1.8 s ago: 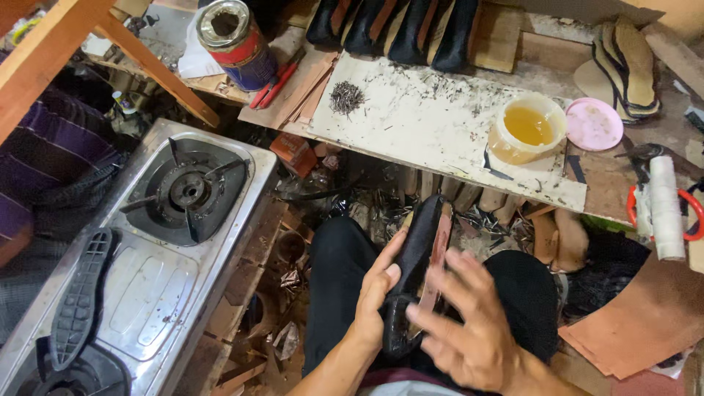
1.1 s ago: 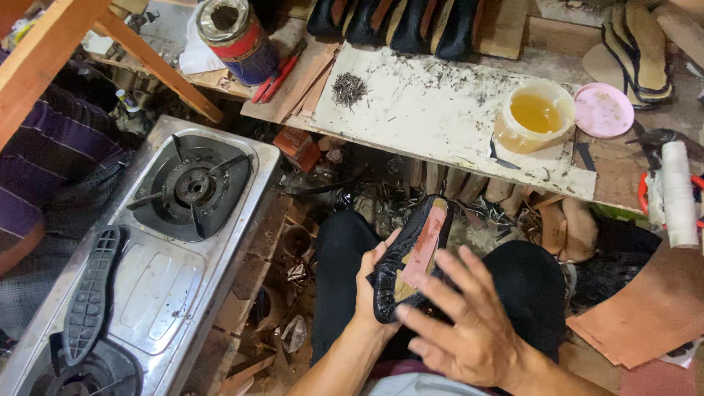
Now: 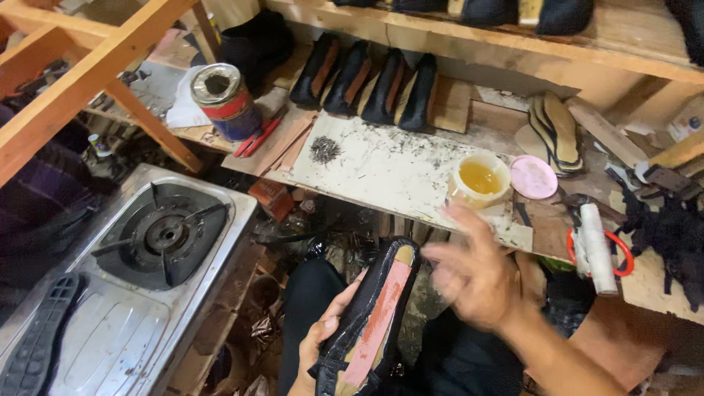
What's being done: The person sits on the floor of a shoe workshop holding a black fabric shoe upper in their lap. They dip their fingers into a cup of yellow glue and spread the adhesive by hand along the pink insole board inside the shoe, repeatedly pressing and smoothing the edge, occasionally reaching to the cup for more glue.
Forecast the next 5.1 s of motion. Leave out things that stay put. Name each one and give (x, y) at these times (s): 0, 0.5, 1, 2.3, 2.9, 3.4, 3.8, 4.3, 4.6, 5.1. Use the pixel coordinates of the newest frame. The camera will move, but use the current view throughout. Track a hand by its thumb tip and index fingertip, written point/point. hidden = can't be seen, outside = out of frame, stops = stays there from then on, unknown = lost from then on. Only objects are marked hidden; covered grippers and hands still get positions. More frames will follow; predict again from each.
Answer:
black shoe on last with reddish-pink insole strip: (368, 319) (376, 327) (366, 315) (362, 312) (378, 345) (381, 330) (379, 331) (364, 344) (370, 348) (359, 343)
left hand: (331, 315)/(365, 281) (341, 321)/(368, 283) (327, 314)/(358, 280) (335, 309)/(346, 273) (344, 350)/(368, 308) (352, 332)/(364, 290) (355, 328)/(362, 290) (331, 342)/(355, 306) (337, 352)/(362, 314) (326, 332)/(351, 300)
right hand: (443, 265)/(431, 252) (442, 277)/(441, 265) (481, 183)/(491, 183) (381, 390)/(366, 356) (402, 334)/(394, 313) (380, 379)/(372, 352) outside/(364, 374) (427, 313)/(424, 280) (409, 305)/(409, 275) (402, 326)/(400, 298)

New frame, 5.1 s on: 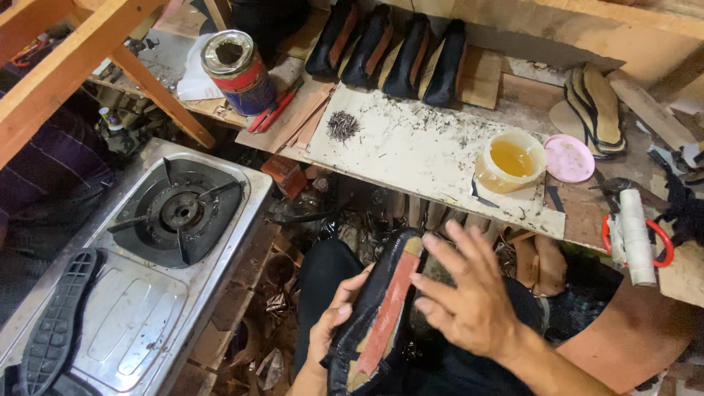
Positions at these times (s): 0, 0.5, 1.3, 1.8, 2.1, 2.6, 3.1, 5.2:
black shoe on last with reddish-pink insole strip: (376, 314) (368, 315) (382, 279) (389, 280) (391, 283) (395, 283) (395, 289) outside
left hand: (345, 303)/(369, 274) (336, 306)/(361, 279) (350, 269)/(367, 245) (361, 268)/(371, 245) (364, 269)/(375, 249) (364, 267)/(379, 254) (362, 268)/(384, 258) (407, 266)/(421, 275)
right hand: (420, 298)/(418, 272) (490, 175)/(510, 159) (390, 347)/(381, 318) (383, 337)/(375, 306) (384, 343)/(373, 317) (382, 361)/(373, 339) (418, 333)/(409, 302) outside

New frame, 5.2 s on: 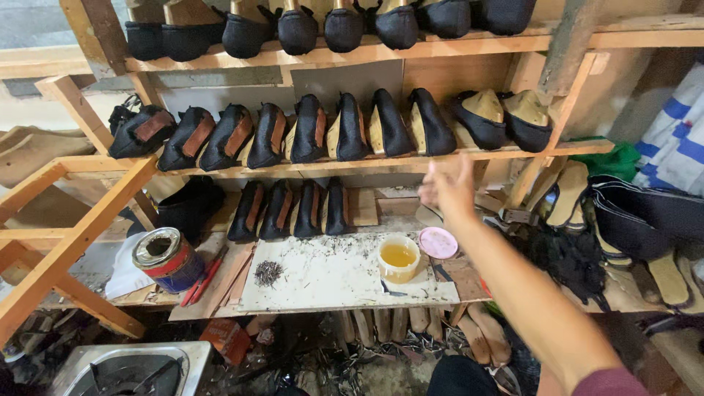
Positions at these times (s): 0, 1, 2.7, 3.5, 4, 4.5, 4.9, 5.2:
black shoe on last with light pink insole strip: (480, 118) (480, 118) (480, 118) (480, 118) (480, 118) (519, 187) (382, 366) outside
left hand: (354, 364)/(373, 371) outside (314, 391)/(302, 364) outside/(298, 380) outside/(311, 361) (344, 381)/(320, 343) (377, 361)/(369, 324) (316, 368)/(332, 367)
right hand: (423, 157)/(460, 140) (443, 381)/(437, 357) (413, 385)/(402, 353) (442, 355)/(435, 332) (484, 119)/(509, 80) (534, 178)/(558, 154) (427, 329)/(411, 319) (411, 290)/(412, 274)

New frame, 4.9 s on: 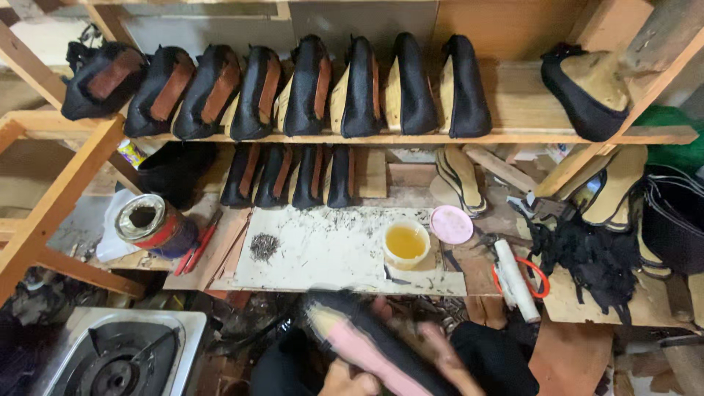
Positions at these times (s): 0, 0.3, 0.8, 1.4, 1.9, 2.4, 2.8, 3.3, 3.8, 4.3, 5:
black shoe on last with light pink insole strip: (376, 346) (327, 369) (340, 389) (367, 394) outside outside outside (370, 394) (349, 392) (367, 394) (362, 395)
left hand: (369, 371)/(365, 317) (308, 350)/(326, 343) (304, 382)/(312, 341) (343, 392)/(346, 336) outside/(348, 342) (348, 394)/(348, 340) outside/(349, 342) (345, 375)/(345, 335) (317, 374)/(318, 339) (337, 376)/(336, 333) (322, 363)/(336, 339)
right hand: (426, 331)/(411, 313) (413, 288)/(417, 267) (395, 256)/(408, 261) (373, 353)/(358, 328) (383, 347)/(368, 326) (370, 370)/(357, 354) (380, 344)/(367, 326) (365, 367)/(354, 350) (390, 261)/(399, 238) (366, 364)/(351, 342) (374, 327)/(366, 316)

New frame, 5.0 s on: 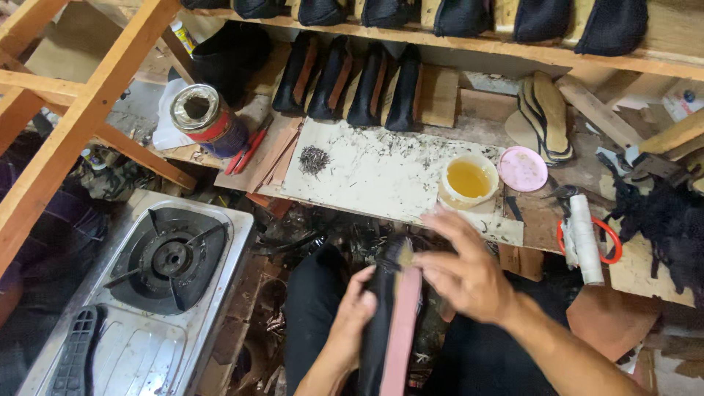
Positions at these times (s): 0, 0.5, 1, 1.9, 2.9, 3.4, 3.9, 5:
black shoe on last with light pink insole strip: (391, 323) (373, 318) (398, 322) (403, 321) (398, 318) (399, 319) (367, 295) (398, 297)
left hand: (366, 291)/(379, 270) (354, 301)/(366, 280) (381, 312)/(396, 278) (393, 322)/(397, 281) (389, 302)/(398, 270) (390, 314)/(396, 276) (342, 293)/(364, 272) (380, 305)/(382, 261)
right hand: (429, 268)/(420, 255) (462, 200)/(472, 195) (421, 309)/(405, 277) (437, 289)/(425, 271) (424, 323)/(412, 306) (427, 290)/(416, 274) (453, 220)/(457, 202) (415, 313)/(398, 293)

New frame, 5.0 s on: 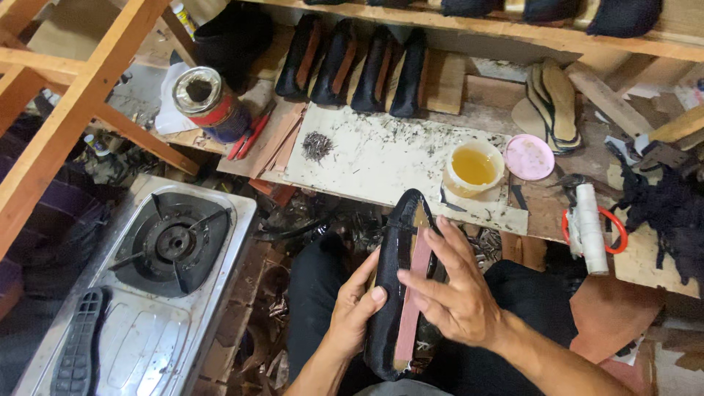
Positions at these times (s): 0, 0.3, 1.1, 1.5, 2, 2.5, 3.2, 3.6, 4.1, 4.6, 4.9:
black shoe on last with light pink insole strip: (400, 284) (395, 278) (390, 287) (381, 270) (396, 254) (405, 258) (385, 263) (408, 264) (413, 273) (407, 263) (402, 260)
left hand: (383, 291)/(385, 247) (381, 284)/(383, 241) (370, 290)/(376, 250) (359, 271)/(365, 237) (375, 260)/(374, 223) (384, 255)/(387, 222) (364, 253)/(375, 233) (388, 251)/(399, 230) (398, 255)/(416, 236) (387, 248)/(406, 228) (386, 250)/(393, 223)
right hand: (418, 299)/(401, 279) (416, 320)/(400, 302) (446, 226)/(443, 208) (457, 182)/(474, 165) (407, 339)/(393, 307) (414, 343)/(397, 320) (460, 181)/(473, 178) (412, 336)/(392, 307) (417, 340)/(400, 321) (419, 336)/(403, 318) (416, 335)/(400, 314)

